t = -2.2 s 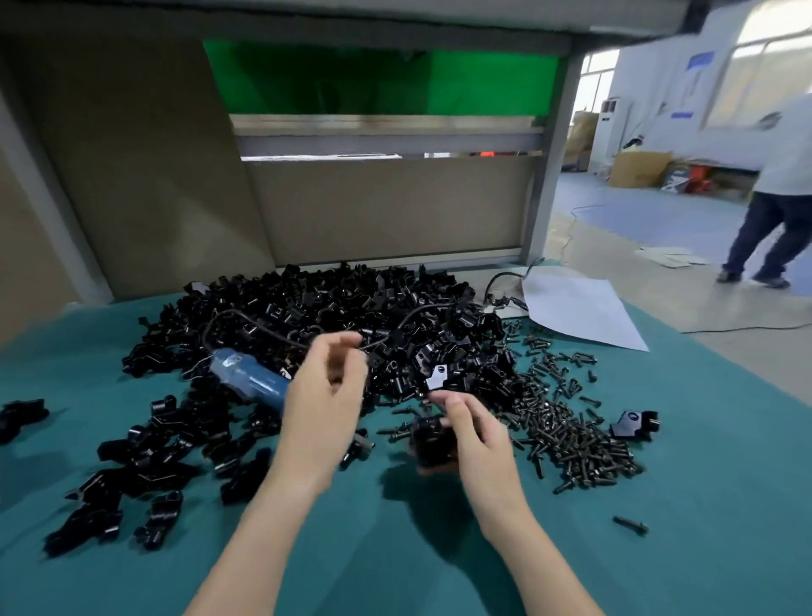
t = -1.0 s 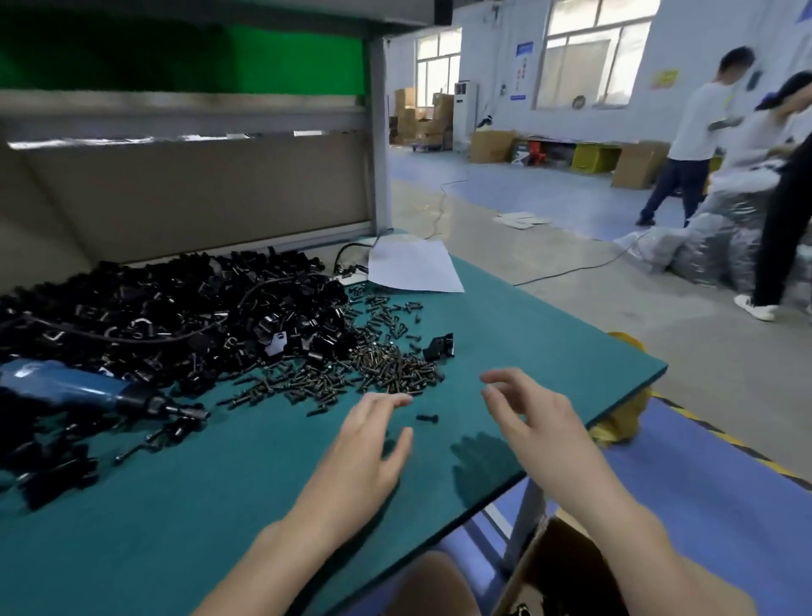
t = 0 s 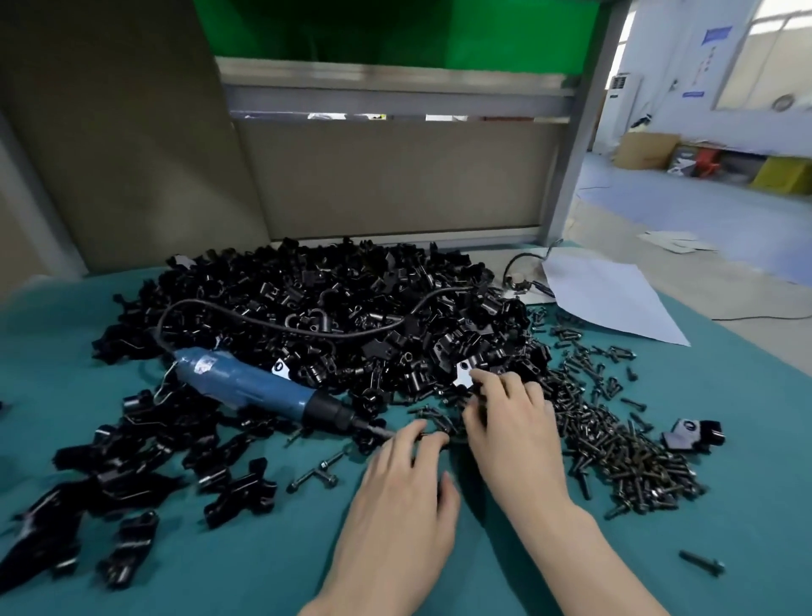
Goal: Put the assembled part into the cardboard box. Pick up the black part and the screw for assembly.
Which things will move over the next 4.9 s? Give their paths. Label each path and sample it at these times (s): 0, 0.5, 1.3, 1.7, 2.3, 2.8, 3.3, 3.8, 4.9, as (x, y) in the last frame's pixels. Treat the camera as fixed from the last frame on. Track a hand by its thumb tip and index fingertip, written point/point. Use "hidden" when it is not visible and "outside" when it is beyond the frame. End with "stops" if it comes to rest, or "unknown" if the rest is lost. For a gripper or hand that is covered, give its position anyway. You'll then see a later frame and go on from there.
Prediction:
black clamp body: hidden (482, 373) (444, 383) (462, 396) (454, 398) (433, 415) (417, 437) (425, 447) (748, 415)
black clamp cap: hidden hidden hidden hidden (347, 364) (351, 424) (399, 441) (408, 447) (731, 411)
left hand: (451, 466)/(448, 423) (452, 467)/(452, 423) (271, 472)/(265, 449) (309, 406)/(310, 381) (348, 371)/(343, 364) (346, 419)/(361, 396) (399, 452)/(405, 430) (399, 451)/(416, 433) (639, 472)/(634, 421)
right hand: (473, 404)/(477, 376) (462, 386)/(475, 368) (457, 374)/(427, 374) (480, 389)/(449, 391) (466, 392)/(452, 383) (452, 403)/(430, 395) (420, 435)/(409, 409) (427, 434)/(409, 412) (773, 395)/(739, 365)

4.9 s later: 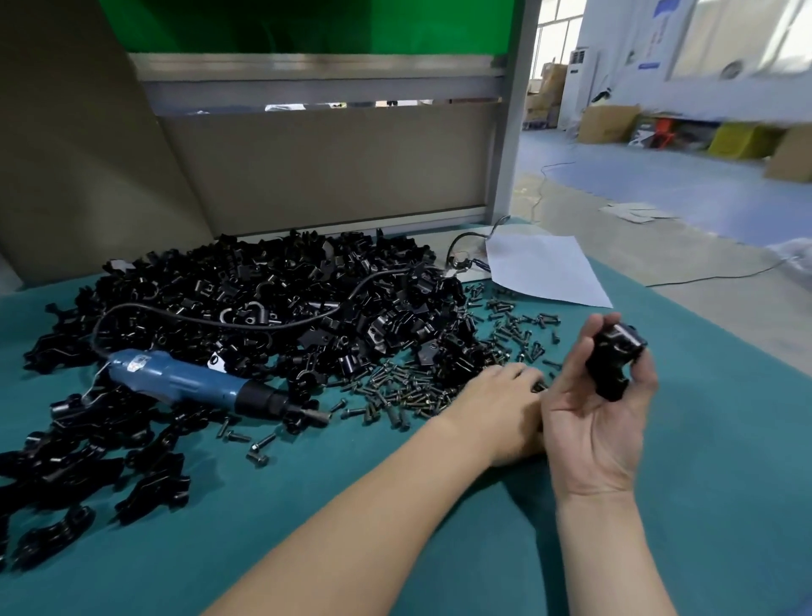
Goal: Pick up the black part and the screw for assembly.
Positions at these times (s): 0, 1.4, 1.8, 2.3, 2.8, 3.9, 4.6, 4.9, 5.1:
black clamp body: (614, 359) (350, 426) (352, 435) (356, 432) (346, 438) (351, 435) (357, 432) (350, 433) (351, 436)
black clamp cap: (601, 358) (336, 429) (329, 436) (331, 434) (325, 440) (327, 437) (331, 434) (324, 435) (325, 438)
left hand: (549, 423)/(548, 379) (317, 423)/(329, 416) (311, 425)/(318, 416) (310, 423)/(322, 414) (312, 419)/(313, 433) (310, 420)/(309, 413) (318, 424)/(318, 412) (304, 412)/(318, 443) (313, 426)/(320, 425)
right hand: (633, 340)/(606, 317) (345, 411)/(330, 403) (335, 428)/(319, 416) (337, 427)/(323, 413) (329, 436)/(314, 422) (328, 432)/(314, 418) stops

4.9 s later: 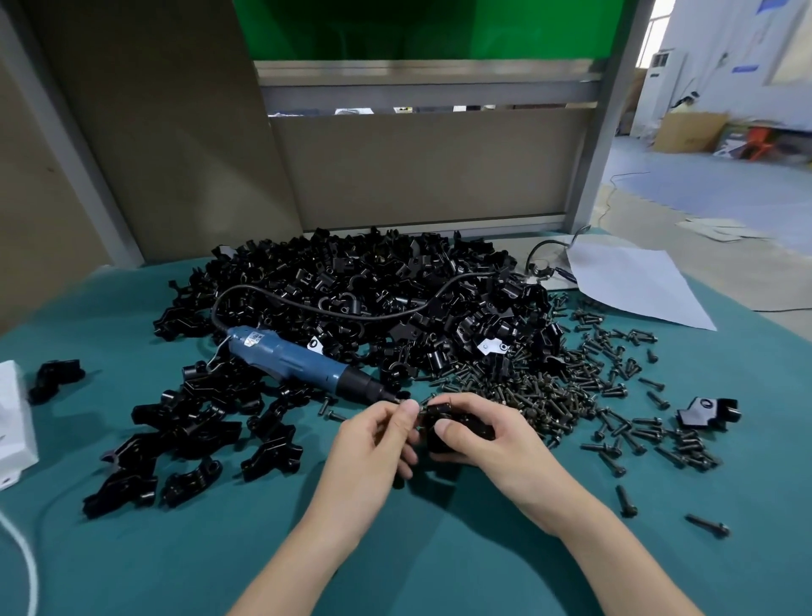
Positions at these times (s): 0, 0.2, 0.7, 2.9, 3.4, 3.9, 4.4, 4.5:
black clamp body: (455, 427) (454, 429) (457, 434) (470, 399) (458, 404) (454, 409) stops
black clamp cap: (430, 425) (429, 428) (431, 431) (459, 398) (446, 404) (440, 410) stops
dark metal screw: (417, 410) (419, 414) (420, 417) (470, 373) (442, 383) hidden hidden hidden
left hand: (412, 401)/(421, 432) (417, 415)/(424, 415) (420, 412)/(425, 424) (479, 353)/(486, 347) (426, 419)/(434, 404) (435, 420)/(433, 436) (435, 424)/(436, 425) (434, 433)/(438, 424)
right hand: (437, 418)/(424, 404) (433, 421)/(421, 408) (437, 423)/(423, 413) (464, 385)/(448, 382) (456, 393)/(436, 387) (442, 397)/(429, 384) (446, 404)/(431, 395) (448, 403)/(430, 397)

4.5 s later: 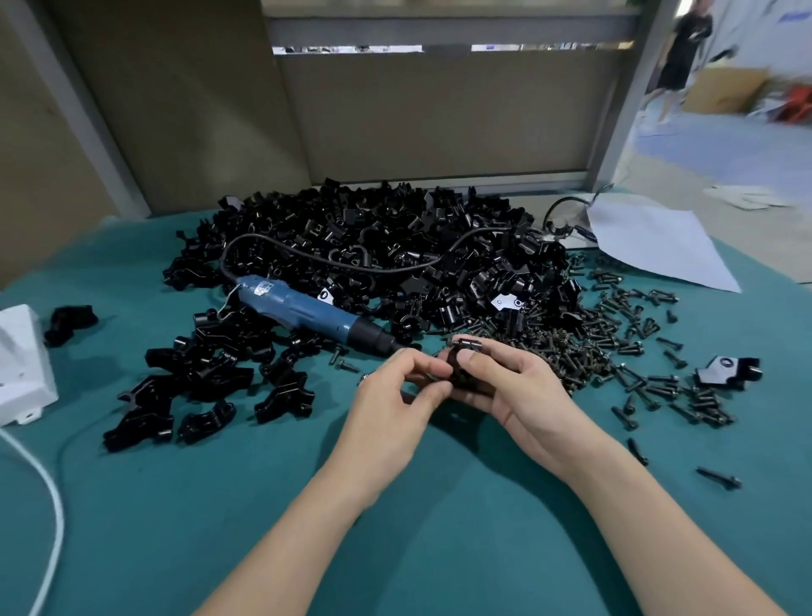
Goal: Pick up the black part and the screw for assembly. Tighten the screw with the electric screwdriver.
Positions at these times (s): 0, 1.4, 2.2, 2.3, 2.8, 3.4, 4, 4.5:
blue electric screwdriver: (317, 316) (317, 316) (317, 316) (317, 316) (323, 317) (356, 238) (365, 205) (358, 226)
black clamp body: (471, 365) (468, 366) (467, 365) (471, 363) (476, 359) (522, 321) (515, 326) (507, 333)
black clamp cap: (454, 365) (451, 365) (453, 364) (454, 362) (459, 357) (508, 318) (502, 324) (494, 330)
dark metal screw: (444, 377) (444, 376) (440, 378) (437, 371) (445, 365) (468, 350) (490, 335) (484, 336)
left hand: (446, 383)/(451, 373) (450, 373)/(446, 383) (445, 389)/(453, 374) (424, 367)/(428, 342) (332, 301)/(309, 314) (352, 194)/(351, 205) (395, 174)/(384, 186) (381, 193)/(372, 204)
right hand: (462, 353)/(444, 347) (457, 354)/(440, 346) (458, 354)/(441, 349) (461, 351)/(445, 346) (470, 348)/(449, 343) (529, 306)/(496, 302) (516, 316)/(496, 307) (506, 320)/(488, 310)

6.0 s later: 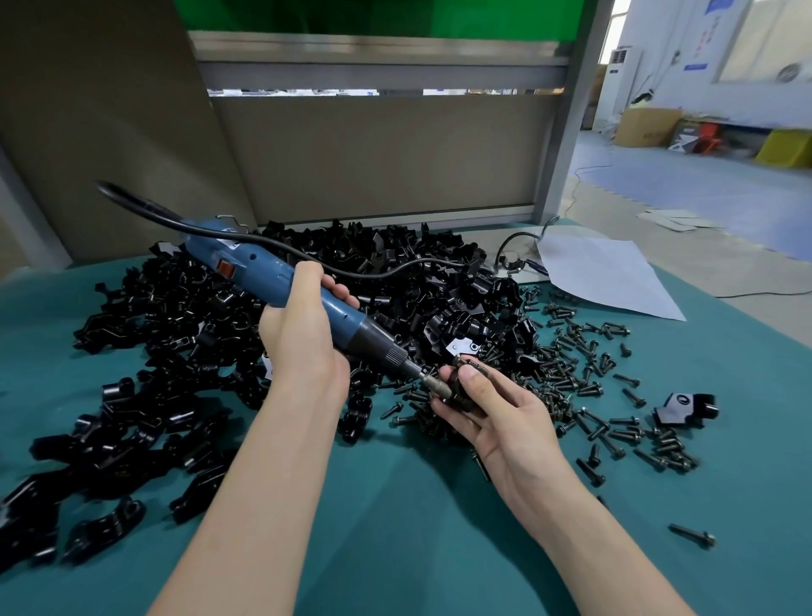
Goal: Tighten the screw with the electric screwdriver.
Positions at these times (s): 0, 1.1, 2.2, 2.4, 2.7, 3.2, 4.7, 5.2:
blue electric screwdriver: (299, 297) (283, 335) (266, 324) (271, 326) (275, 331) (279, 331) (261, 340) (248, 382)
black clamp body: (468, 387) (463, 388) (454, 400) (453, 398) (454, 400) (454, 401) (453, 403) (475, 409)
black clamp cap: (457, 385) (442, 379) (431, 389) (433, 388) (434, 388) (434, 389) (434, 393) (455, 407)
dark metal screw: (450, 394) (425, 393) hidden hidden hidden hidden hidden hidden
left hand: (330, 271)/(323, 283) (299, 306)/(293, 315) (278, 291)/(274, 300) (280, 293)/(278, 302) (287, 299)/(284, 307) (290, 301)/(285, 308) (258, 302)/(255, 313) (416, 286)/(424, 289)
right hand: (463, 375)/(447, 368) (429, 384)/(432, 354) (422, 401)/(423, 368) (421, 400)/(423, 370) (423, 402)/(422, 370) (423, 402)/(423, 370) (423, 407)/(424, 369) (513, 353)/(468, 349)

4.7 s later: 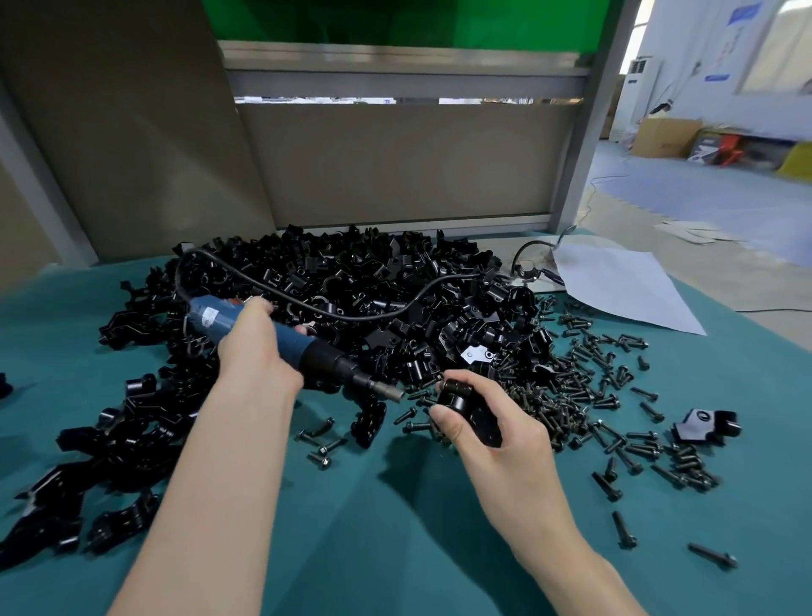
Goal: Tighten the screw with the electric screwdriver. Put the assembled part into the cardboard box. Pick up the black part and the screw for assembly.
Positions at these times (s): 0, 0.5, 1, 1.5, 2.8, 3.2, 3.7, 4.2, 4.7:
blue electric screwdriver: (279, 342) (265, 383) stops
black clamp body: (469, 410) (491, 418) outside hidden hidden hidden hidden hidden hidden
black clamp cap: (450, 400) (471, 415) outside hidden hidden hidden hidden hidden hidden
black clamp body: hidden hidden hidden hidden (513, 368) (530, 344) (520, 346) (512, 352) (476, 364)
black clamp cap: hidden hidden hidden hidden hidden hidden hidden (409, 384) (426, 370)
left hand: (277, 304)/(273, 315) (435, 293)/(443, 296) outside outside (479, 427)/(485, 377) (481, 416)/(472, 380) (383, 426)/(375, 391) (410, 375)/(419, 355) (431, 373)/(427, 354)
right hand: (439, 413)/(441, 376) (531, 363)/(485, 357) (800, 527)/(750, 544) outside (495, 382)/(491, 369) (556, 346)/(528, 346) (528, 351)/(512, 344) (516, 360)/(492, 360) (489, 367)/(474, 359)

